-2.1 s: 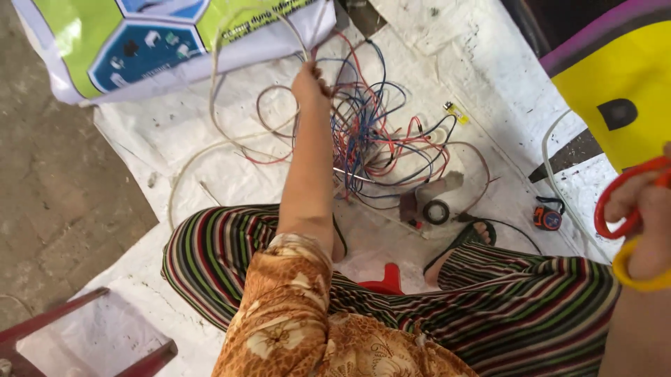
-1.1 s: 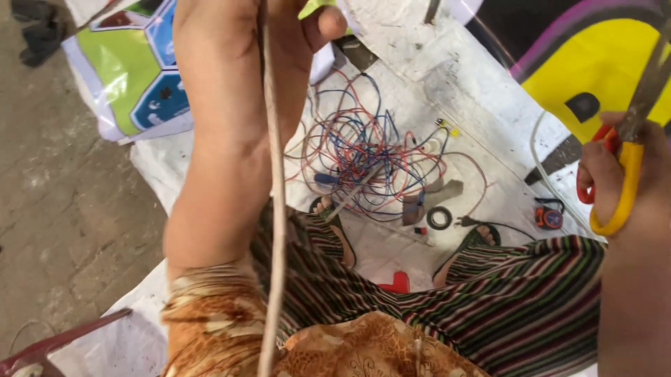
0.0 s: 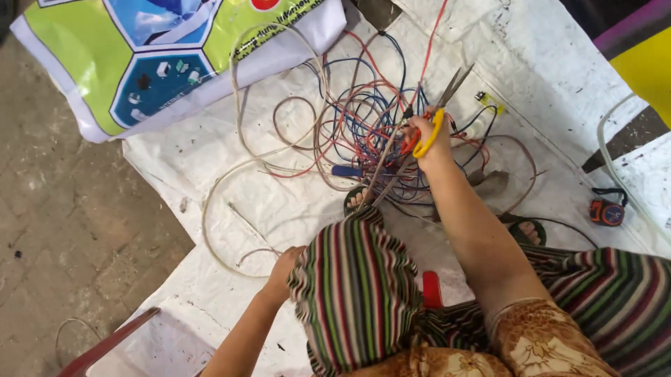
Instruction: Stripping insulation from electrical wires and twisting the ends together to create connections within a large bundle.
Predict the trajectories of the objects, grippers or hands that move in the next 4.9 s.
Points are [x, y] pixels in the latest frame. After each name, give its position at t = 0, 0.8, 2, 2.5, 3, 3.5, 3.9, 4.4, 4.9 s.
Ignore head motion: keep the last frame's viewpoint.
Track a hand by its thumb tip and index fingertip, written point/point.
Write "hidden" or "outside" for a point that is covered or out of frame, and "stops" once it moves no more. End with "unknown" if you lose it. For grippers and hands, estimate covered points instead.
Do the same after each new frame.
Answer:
scissors with red and yellow handles: [434, 118] [410, 68] [314, 94] [344, 98] [354, 104] [337, 95] [364, 102] [351, 94] [355, 100]
electrical wire with black taped splice: [407, 115] [404, 114] [371, 80] [385, 86] [387, 92] [372, 88] [369, 95] [387, 106] [385, 104]
left hand: [318, 265]/[319, 257] [393, 127]/[396, 121] [366, 95]/[367, 88] [378, 99]/[379, 96] [378, 106]/[376, 91] [362, 105]/[369, 82] [360, 108]/[365, 90] [381, 120]/[389, 108] [376, 118]/[383, 107]
right hand: [415, 114]/[428, 108] [413, 102]/[422, 99] [402, 131]/[357, 137] [394, 140]/[373, 145] [410, 129]/[381, 149] [384, 134]/[372, 134] [402, 145]/[395, 135] [407, 117]/[384, 141] [428, 118]/[393, 152]

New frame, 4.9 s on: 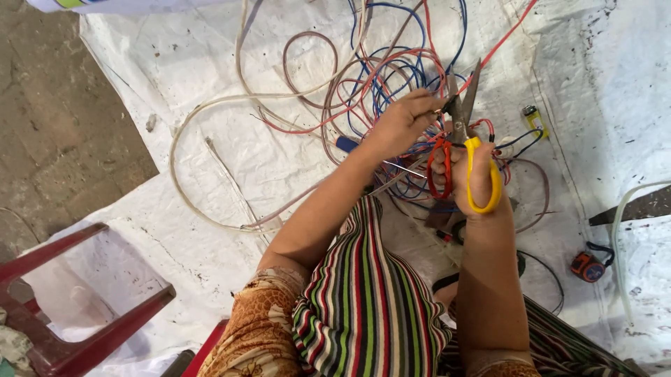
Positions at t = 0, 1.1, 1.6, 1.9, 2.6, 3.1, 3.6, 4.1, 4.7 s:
scissors with red and yellow handles: [460, 141] [491, 134] [449, 161] [465, 159] [465, 159] [465, 159] [465, 159] [449, 156] [452, 127]
electrical wire with black taped splice: [449, 104] [408, 73] [440, 96] [457, 114] [459, 116] [458, 115] [441, 106] [432, 94] [450, 91]
left hand: [431, 117]/[445, 106] [393, 84]/[401, 77] [428, 106]/[433, 99] [445, 127]/[444, 118] [445, 116]/[449, 115] [446, 118]/[449, 117] [423, 105]/[430, 105] [416, 101]/[423, 94] [437, 101]/[439, 95]
right hand: [499, 142]/[436, 162] [525, 138]/[501, 119] [461, 157]/[478, 151] [462, 119]/[468, 114] [462, 122]/[469, 122] [460, 118]/[466, 104] [487, 125]/[489, 120] [431, 179]/[468, 157] [415, 158]/[464, 123]

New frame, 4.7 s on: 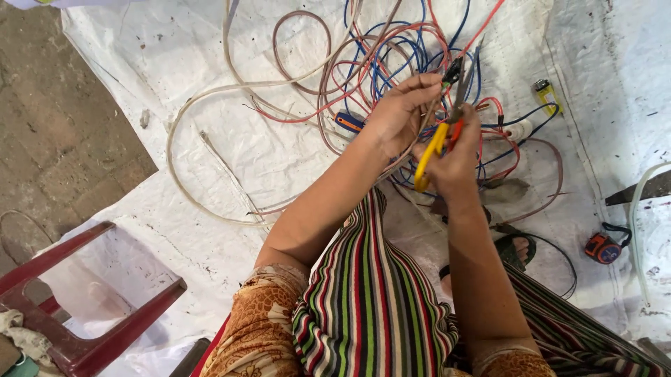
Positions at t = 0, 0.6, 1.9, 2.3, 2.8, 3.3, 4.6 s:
electrical wire with black taped splice: [452, 73] [465, 80] [470, 86] [463, 88] [452, 91] [449, 82] [458, 84]
left hand: [437, 85]/[439, 78] [452, 95]/[452, 85] [455, 105]/[458, 99] [454, 104]/[455, 97] [435, 98]/[444, 89] [433, 95]/[441, 86] [447, 99]/[450, 91]
right hand: [415, 146]/[467, 106] [403, 143]/[465, 100] [413, 139]/[479, 97] [423, 139]/[470, 97] [453, 145]/[457, 113] [413, 154]/[457, 98] [431, 136]/[460, 95]

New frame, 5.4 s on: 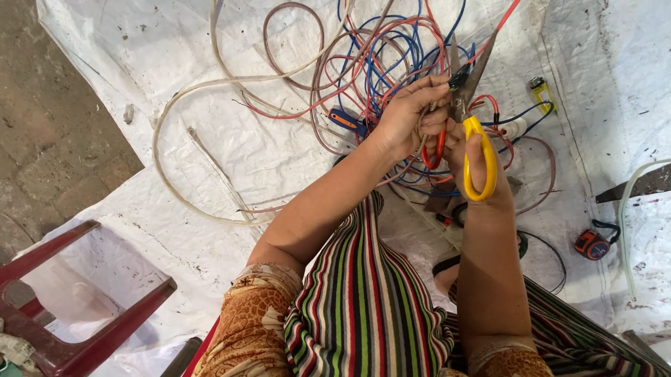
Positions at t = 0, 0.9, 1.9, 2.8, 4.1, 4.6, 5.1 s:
scissors with red and yellow handles: [462, 124] [457, 112] [451, 114] [455, 113] [504, 102] [505, 96] [484, 117]
electrical wire with black taped splice: [459, 78] [445, 64] [441, 64] [447, 72] [457, 106] [459, 109] [446, 81]
left hand: [442, 87]/[449, 78] [425, 83]/[439, 69] [420, 81]/[435, 69] [427, 91]/[437, 83] [436, 111]/[435, 114] [444, 121]/[445, 124] [436, 98]/[438, 94]
right hand: [475, 134]/[437, 127] [424, 134]/[470, 84] [434, 129]/[466, 90] [438, 135]/[477, 83] [476, 100]/[495, 83] [474, 94]/[499, 78] [452, 125]/[503, 84]

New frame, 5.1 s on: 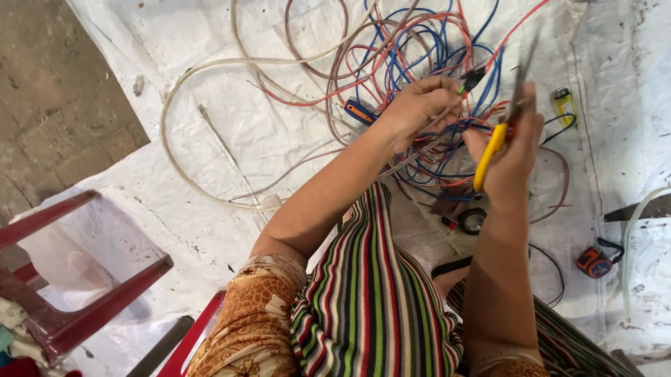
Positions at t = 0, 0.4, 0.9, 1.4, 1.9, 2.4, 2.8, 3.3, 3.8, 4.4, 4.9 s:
scissors with red and yellow handles: [507, 120] [470, 113] [473, 119] [469, 124] [470, 124] [473, 121] [474, 123] [479, 128] [478, 126] [464, 130] [468, 127]
electrical wire with black taped splice: [472, 79] [463, 57] [465, 66] [465, 69] [472, 76] [472, 78] [473, 77] [475, 80] [467, 78] [458, 76] [459, 78]
left hand: [460, 96]/[461, 92] [449, 82]/[457, 71] [451, 86]/[458, 78] [449, 82]/[456, 71] [458, 96]/[463, 82] [457, 96]/[465, 82] [454, 94]/[467, 80] [455, 98]/[470, 83] [454, 97]/[464, 75] [443, 91]/[455, 69] [455, 93]/[455, 83]
right hand: [472, 125]/[534, 88] [442, 145]/[490, 92] [450, 138]/[490, 93] [446, 140]/[479, 100] [433, 150]/[491, 95] [444, 131]/[489, 96] [450, 132]/[484, 103] [464, 140]/[463, 109] [449, 143]/[495, 103] [437, 142]/[457, 120] [445, 144]/[466, 117]

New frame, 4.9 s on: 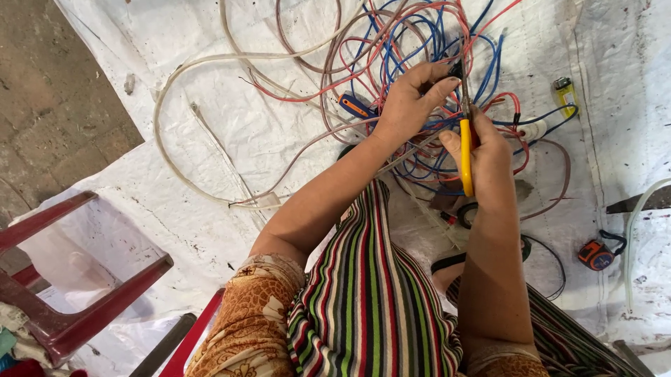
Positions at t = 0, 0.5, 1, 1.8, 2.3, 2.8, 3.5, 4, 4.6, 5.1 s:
scissors with red and yellow handles: [465, 120] [484, 118] [489, 120] [464, 138] [438, 134] [444, 132] [449, 127] [449, 127] [457, 126] [481, 123]
electrical wire with black taped splice: [456, 70] [454, 70] [453, 75] [442, 58] [439, 56] [446, 46] [452, 44] [450, 42] [464, 47] [504, 35]
left hand: [452, 85]/[452, 75] [446, 79]/[453, 76] [449, 91]/[447, 83] [433, 75]/[432, 56] [428, 80]/[429, 53] [436, 19]/[452, 39] [450, 24]/[458, 28] [450, 22]/[459, 32] [461, 32]/[456, 59] [490, 36]/[504, 24]
right hand: [442, 138]/[464, 110] [465, 138]/[472, 112] [476, 140]/[477, 108] [501, 141]/[445, 141] [484, 133]/[417, 134] [456, 137]/[429, 120] [443, 140]/[439, 115] [433, 149]/[440, 114] [452, 156]/[443, 117] [506, 157]/[466, 107]

